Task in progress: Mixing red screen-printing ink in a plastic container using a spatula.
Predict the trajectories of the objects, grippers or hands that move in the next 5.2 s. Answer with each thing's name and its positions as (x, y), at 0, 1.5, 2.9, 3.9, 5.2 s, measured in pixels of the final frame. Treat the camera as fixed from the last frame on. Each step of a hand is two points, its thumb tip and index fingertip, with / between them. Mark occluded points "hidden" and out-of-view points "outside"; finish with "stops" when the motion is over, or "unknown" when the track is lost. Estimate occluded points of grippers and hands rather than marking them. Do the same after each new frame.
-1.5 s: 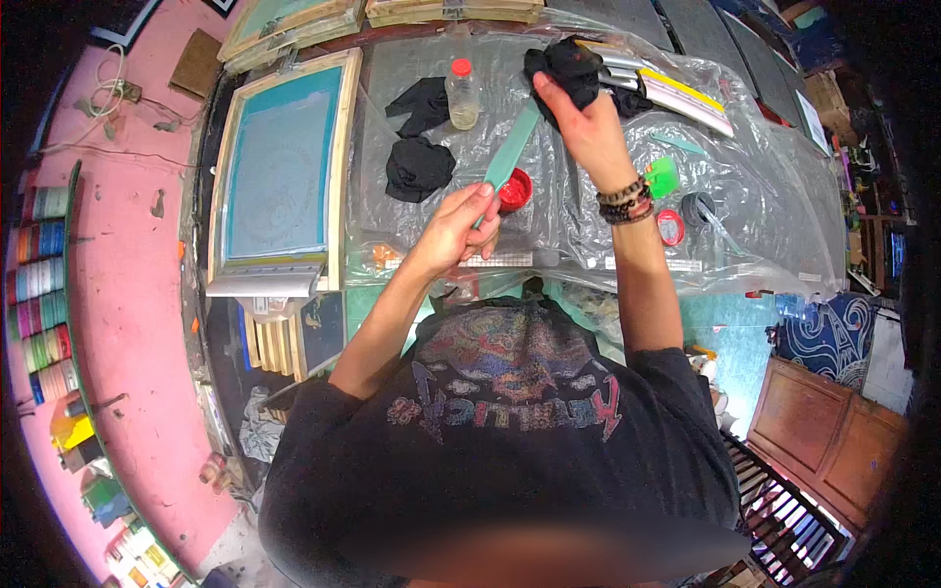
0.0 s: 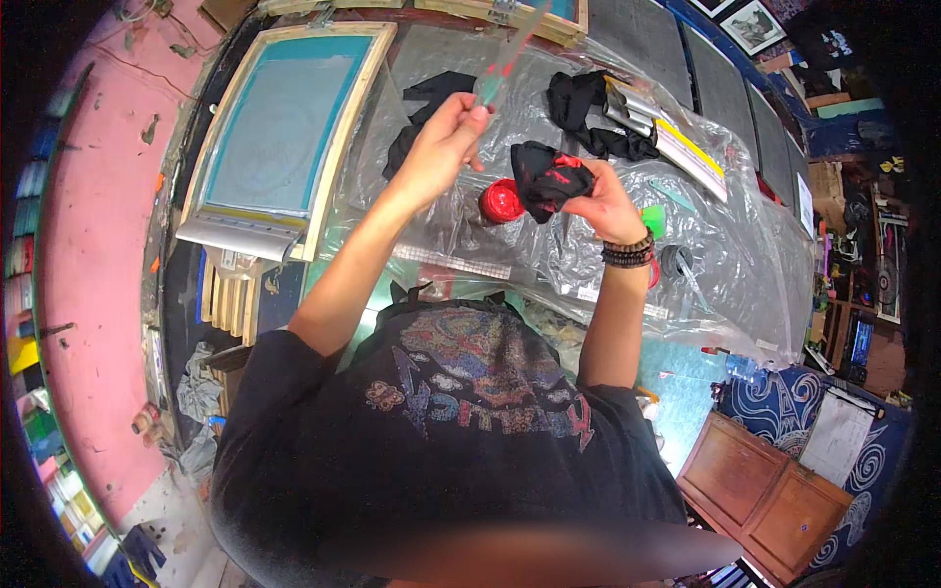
teal plastic spatula: (503, 66) (549, 127) (554, 132) (509, 172) (530, 154)
black rag with red ink stains: (548, 178) (598, 111) (528, 153) (550, 127) (634, 104)
left hand: (489, 112)/(497, 111) (521, 162)/(511, 160) (503, 181)/(498, 171) (508, 206)/(501, 169) (497, 188)/(493, 176)
right hand: (558, 205)/(542, 165) (574, 108)/(571, 109) (544, 160)/(555, 148) (539, 155)/(548, 148) (608, 109)/(621, 103)

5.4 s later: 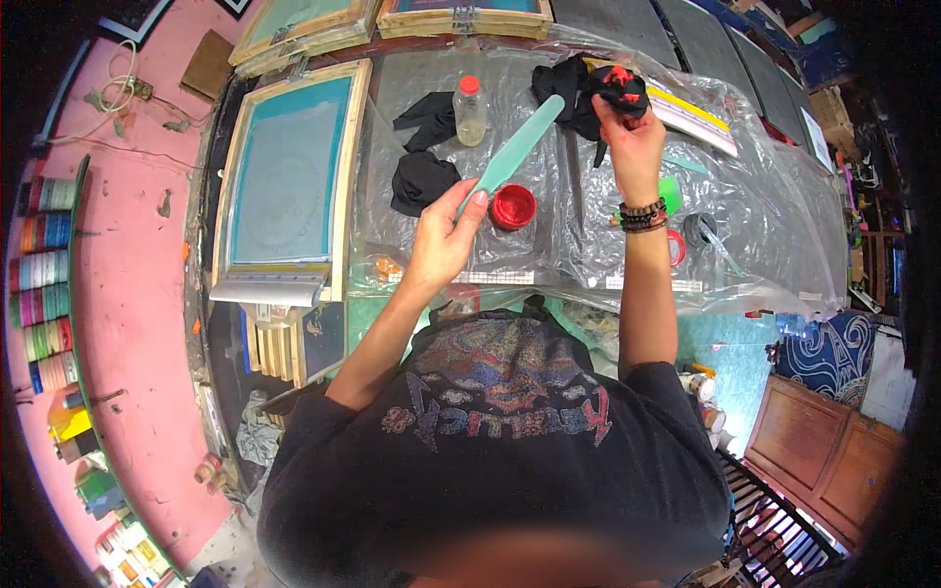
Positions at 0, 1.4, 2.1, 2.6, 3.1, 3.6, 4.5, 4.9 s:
teal plastic spatula: (513, 151) (504, 176) (520, 156) (498, 195) (506, 180) (518, 165) (497, 158) (505, 152)
black rag with red ink stains: (620, 90) (540, 141) (652, 133) (516, 164) (558, 113) (597, 93) (555, 142) (610, 119)
left hand: (484, 195)/(487, 188) (486, 205)/(485, 185) (494, 201)/(481, 197) (494, 216)/(482, 201) (488, 214)/(477, 202) (487, 212)/(477, 200) (477, 199)/(493, 217) (477, 211)/(482, 222)
right hand: (594, 99)/(600, 95) (547, 158)/(555, 141) (628, 141)/(635, 138) (534, 178)/(539, 168) (547, 150)/(549, 133) (576, 107)/(575, 108) (533, 150)/(540, 150) (588, 132)/(600, 113)

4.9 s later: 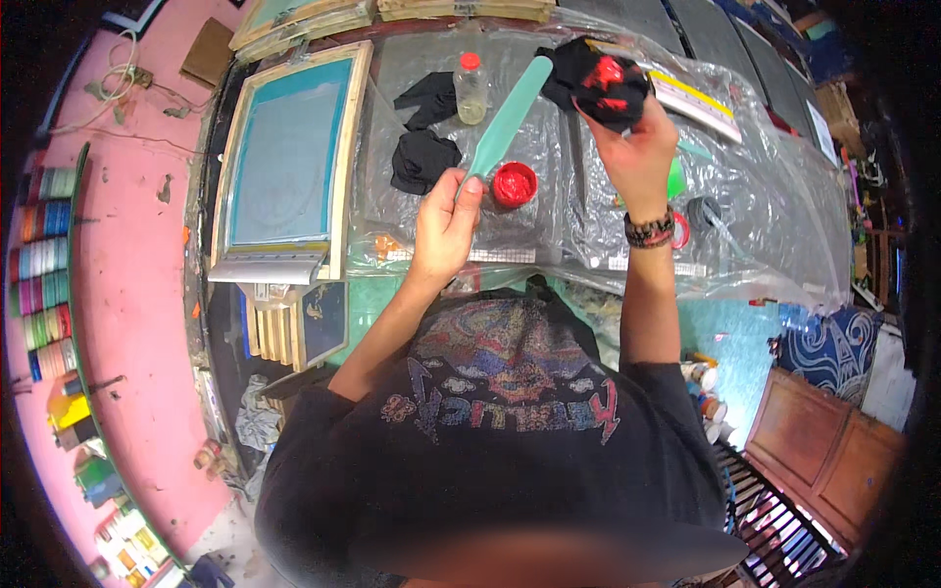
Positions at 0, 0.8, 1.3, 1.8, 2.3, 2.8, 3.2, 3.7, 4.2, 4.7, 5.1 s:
teal plastic spatula: (504, 123) (501, 120) (481, 100) (446, 169) (471, 160) (467, 176) (504, 146) (447, 178) (501, 131) (431, 108) (419, 108)
black rag with red ink stains: (610, 90) (574, 98) (649, 135) (640, 128) (610, 126) (542, 137) (594, 98) (531, 148) (559, 94) (623, 105) (618, 110)
left hand: (475, 181)/(481, 194) (473, 176)/(469, 181) (451, 160)/(435, 146) (442, 192)/(412, 181) (452, 198)/(425, 184) (414, 197)/(415, 174) (467, 191)/(458, 166) (399, 188)/(408, 172) (482, 177)/(468, 155) (395, 165)/(450, 157) (388, 164)/(441, 153)
right hand: (588, 102)/(601, 84) (566, 121)/(577, 104) (642, 137)/(644, 135) (642, 139)/(644, 132) (595, 152)/(601, 132) (552, 155)/(552, 133) (563, 99)/(568, 91) (532, 179)/(533, 175) (538, 102)/(540, 100) (622, 109)/(619, 102) (616, 117)/(614, 113)

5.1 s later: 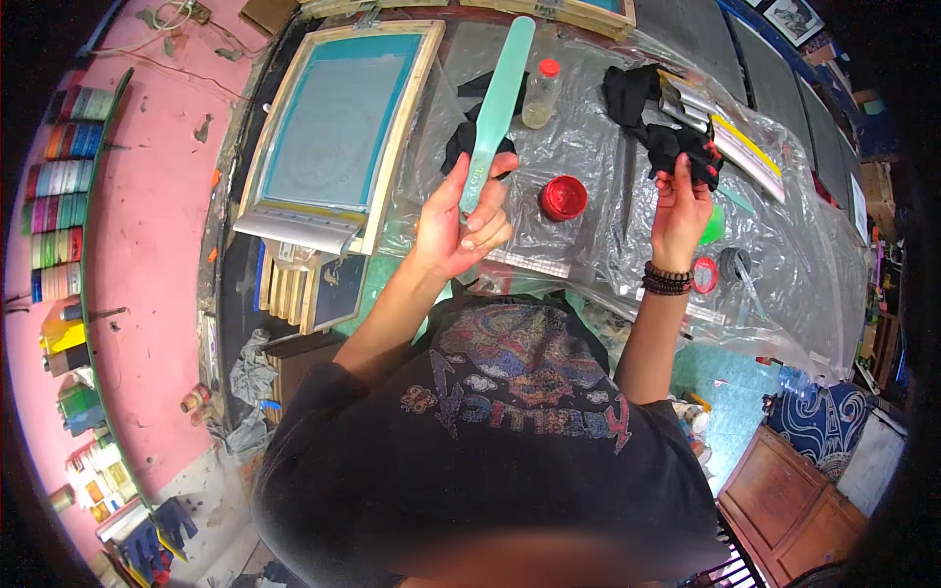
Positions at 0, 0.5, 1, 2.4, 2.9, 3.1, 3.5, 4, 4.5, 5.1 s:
teal plastic spatula: (498, 106) (494, 136) (558, 181) (733, 198) stops
black rag with red ink stains: (685, 153) (664, 161) (701, 300) (760, 348) (730, 344) (725, 351) (731, 331) (663, 277) (581, 230) (535, 232)
left hand: (458, 157)/(515, 159) (450, 180)/(432, 150) (489, 208)/(476, 167) (685, 258)/(678, 255) (601, 319)/(590, 314) (597, 308)/(581, 295) (557, 229)/(516, 188) (635, 260)/(646, 266) (571, 234)/(579, 221) (520, 232)/(524, 217)
right hand: (682, 160)/(680, 155) (670, 178)/(670, 173) (699, 305)/(701, 298) (751, 358)/(755, 352) (721, 356)/(727, 343) (717, 360)/(729, 345) (725, 344)/(734, 328) (673, 290)/(668, 263) (603, 243)/(600, 225) (571, 217)/(564, 206)

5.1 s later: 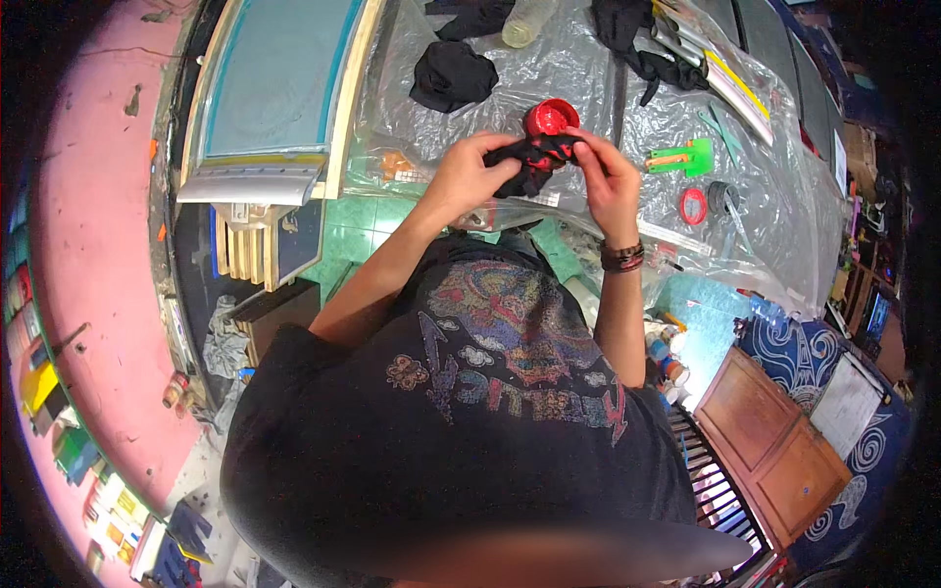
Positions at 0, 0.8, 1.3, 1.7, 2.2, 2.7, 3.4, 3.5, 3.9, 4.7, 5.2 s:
black rag with red ink stains: (532, 162) (536, 145) (531, 153) (530, 143) (550, 151) (574, 162) (578, 130) (579, 127) (618, 122) (681, 95) (683, 103)
red plastic ink jar: (551, 119) (551, 119) (551, 119) (551, 119) (551, 119) (551, 119) (550, 123) (554, 122) (593, 108) (668, 99) (656, 102)
left hand: (514, 162)/(517, 145) (527, 142)/(532, 124) (528, 155)/(538, 131) (512, 127)/(520, 111) (541, 143)/(540, 129) (560, 152)/(558, 156) (543, 150)/(520, 102) (548, 149)/(525, 98) (593, 147)/(552, 84) (641, 101)/(636, 70) (658, 131)/(587, 44)
right hand: (577, 147)/(568, 135) (577, 162)/(587, 127) (556, 157)/(561, 131) (527, 180)/(528, 142) (561, 164)/(584, 132) (575, 173)/(596, 141) (579, 128)/(574, 122) (580, 126)/(573, 121) (627, 121)/(613, 108) (681, 91)/(676, 74) (687, 106)/(686, 86)

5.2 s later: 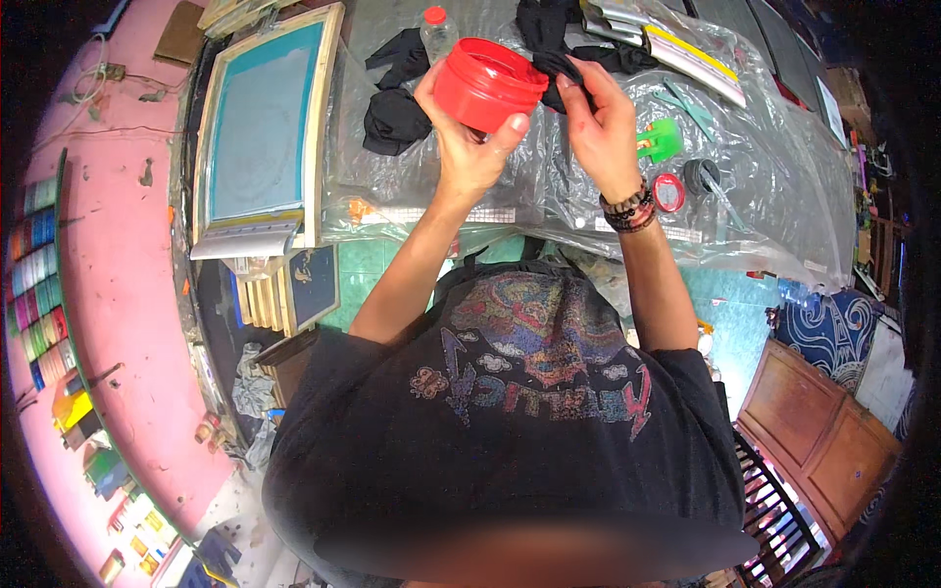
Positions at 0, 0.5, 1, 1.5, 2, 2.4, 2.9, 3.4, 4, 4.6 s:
black rag with red ink stains: (559, 78) (557, 82) (566, 79) (564, 85) (578, 96) (575, 102) (582, 105) (571, 108) (573, 93) (582, 103)
red plastic ink jar: (488, 88) (483, 77) (497, 98) (499, 106) (503, 107) (497, 109) (503, 110) (505, 120) (506, 110) (502, 107)
left hand: (526, 115)/(447, 62) (500, 112)/(418, 58) (497, 131)/(481, 75) (519, 146)/(474, 77) (524, 149)/(482, 78) (499, 137)/(482, 81) (486, 125)/(499, 87) (460, 125)/(521, 94) (468, 118)/(512, 84) (502, 129)/(487, 90)
right hand: (563, 80)/(557, 60) (560, 81)/(554, 64) (571, 77)/(558, 61) (568, 85)/(551, 69) (582, 93)/(567, 74) (582, 97)/(562, 84) (593, 104)/(572, 88) (590, 103)/(575, 78) (561, 114)/(563, 84) (573, 117)/(579, 91)

